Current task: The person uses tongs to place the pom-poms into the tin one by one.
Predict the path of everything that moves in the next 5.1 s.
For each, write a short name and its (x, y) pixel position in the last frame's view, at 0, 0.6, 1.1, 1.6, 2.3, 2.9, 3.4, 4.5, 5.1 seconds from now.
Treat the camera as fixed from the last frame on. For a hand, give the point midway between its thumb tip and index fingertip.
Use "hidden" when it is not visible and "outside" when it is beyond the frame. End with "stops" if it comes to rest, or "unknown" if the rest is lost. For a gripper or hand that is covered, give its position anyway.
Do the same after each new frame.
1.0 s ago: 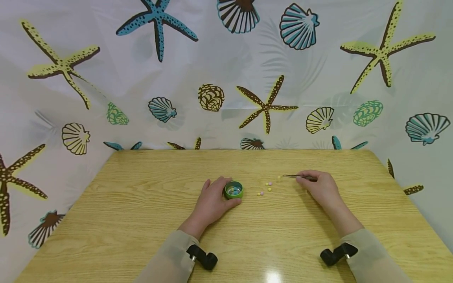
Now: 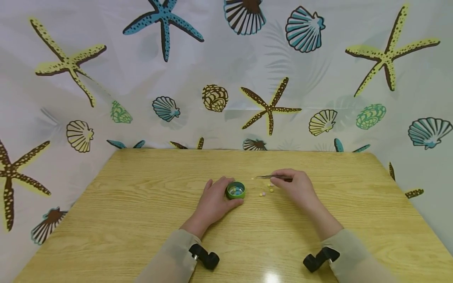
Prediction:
metal tweezers: (274, 177) (263, 182) (264, 182) (278, 179) (292, 181) stops
yellow pom-pom: (253, 178) (242, 187) hidden hidden hidden hidden hidden hidden hidden
right hand: (255, 173) (245, 179) (246, 180) (258, 176) (270, 177) (269, 178) (270, 180) (271, 177) (269, 175)

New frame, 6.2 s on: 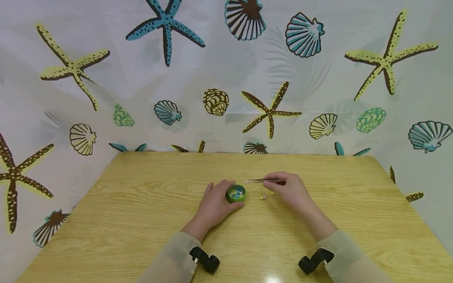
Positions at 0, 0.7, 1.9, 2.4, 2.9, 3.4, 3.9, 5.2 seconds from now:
metal tweezers: (267, 180) (261, 185) (268, 182) (278, 181) (287, 181) (293, 181) (290, 184) (289, 184)
pink pom-pom: (246, 181) (241, 189) hidden hidden hidden hidden hidden hidden
right hand: (248, 177) (243, 182) (249, 179) (257, 177) (267, 177) (270, 176) (269, 180) (268, 181)

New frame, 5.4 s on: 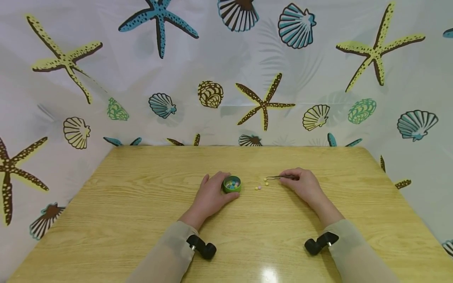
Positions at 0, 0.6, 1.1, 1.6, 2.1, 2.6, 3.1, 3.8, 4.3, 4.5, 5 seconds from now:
metal tweezers: (282, 176) (283, 176) (280, 171) (268, 172) (257, 178) (257, 182) (256, 182) (271, 175) (286, 175) (287, 176) (286, 180)
yellow pom-pom: (265, 179) (265, 178) (260, 171) (248, 172) (238, 179) (237, 184) hidden hidden hidden hidden hidden
right hand: (263, 174) (263, 172) (260, 168) (249, 170) (239, 175) (239, 178) (239, 179) (252, 171) (264, 171) (265, 173) (265, 177)

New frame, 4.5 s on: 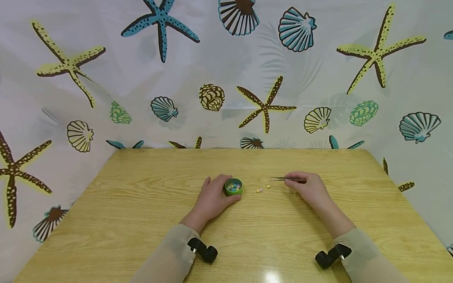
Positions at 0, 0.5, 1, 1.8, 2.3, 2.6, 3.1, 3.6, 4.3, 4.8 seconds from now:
metal tweezers: (288, 178) (288, 183) (288, 184) (287, 184) (287, 184) (287, 182) (282, 178) (269, 172) (260, 177) (258, 179)
yellow pom-pom: (268, 186) (268, 186) (268, 186) (268, 186) (267, 186) (267, 185) (262, 179) (248, 174) (240, 180) (239, 184)
right hand: (267, 175) (266, 179) (266, 180) (266, 181) (266, 181) (266, 179) (261, 174) (250, 169) (242, 174) (241, 177)

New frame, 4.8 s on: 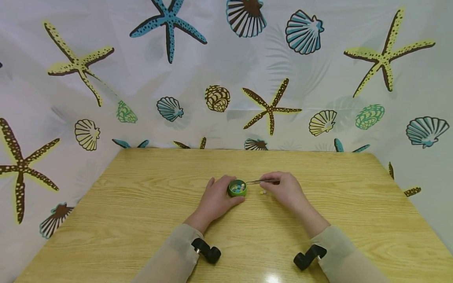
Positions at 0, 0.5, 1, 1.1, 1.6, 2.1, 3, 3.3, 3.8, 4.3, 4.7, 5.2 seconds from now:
metal tweezers: (263, 181) (263, 182) (266, 180) (269, 180) (281, 181) (285, 185) (284, 188) (284, 188) (284, 188) (285, 187) (285, 183) (272, 178)
pink pom-pom: (265, 192) (265, 192) (265, 192) (265, 192) (265, 192) (265, 192) (265, 192) (265, 192) (265, 191) (266, 191) (265, 186) (251, 180)
right hand: (245, 178) (246, 179) (248, 177) (250, 177) (259, 178) (264, 181) (263, 184) (263, 184) (263, 184) (264, 183) (264, 179) (252, 175)

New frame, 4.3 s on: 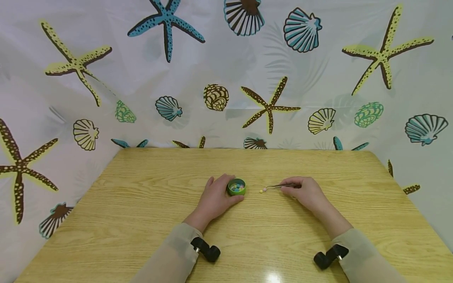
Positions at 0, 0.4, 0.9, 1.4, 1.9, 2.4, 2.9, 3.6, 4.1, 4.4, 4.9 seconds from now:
metal tweezers: (284, 186) (284, 182) (271, 177) (261, 179) (261, 181) (260, 181) (262, 179) (275, 179) (280, 182) (281, 185) (280, 186)
pink pom-pom: (265, 189) (264, 184) (250, 179) (240, 183) (241, 186) (241, 186) hidden hidden hidden hidden hidden
right hand: (263, 182) (263, 178) (251, 174) (242, 176) (243, 178) (243, 178) (244, 177) (255, 176) (259, 179) stops

